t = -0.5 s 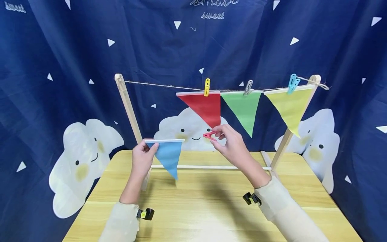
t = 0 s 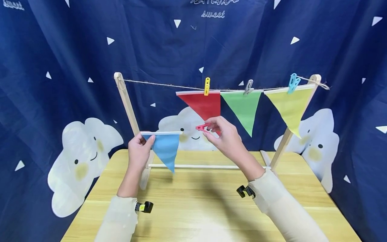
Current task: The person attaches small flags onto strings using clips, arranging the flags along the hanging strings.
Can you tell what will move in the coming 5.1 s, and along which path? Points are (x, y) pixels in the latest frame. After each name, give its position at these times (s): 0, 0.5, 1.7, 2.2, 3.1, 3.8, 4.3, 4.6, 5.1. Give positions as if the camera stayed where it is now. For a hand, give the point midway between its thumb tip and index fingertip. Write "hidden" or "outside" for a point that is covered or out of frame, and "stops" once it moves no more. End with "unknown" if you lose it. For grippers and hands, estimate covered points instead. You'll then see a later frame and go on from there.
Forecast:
blue triangular flag: (166, 147) (164, 141) (161, 122) (161, 118) (158, 112) (159, 108) stops
red clothespin: (203, 128) (194, 122) (176, 90) (170, 82) (166, 76) (161, 78) (161, 80) (160, 82) (158, 83)
left hand: (152, 136) (149, 129) (144, 108) (144, 103) (142, 93) (141, 87) stops
right hand: (204, 129) (195, 122) (176, 90) (169, 82) (163, 75) (158, 74) (157, 75) (156, 77) (155, 80)

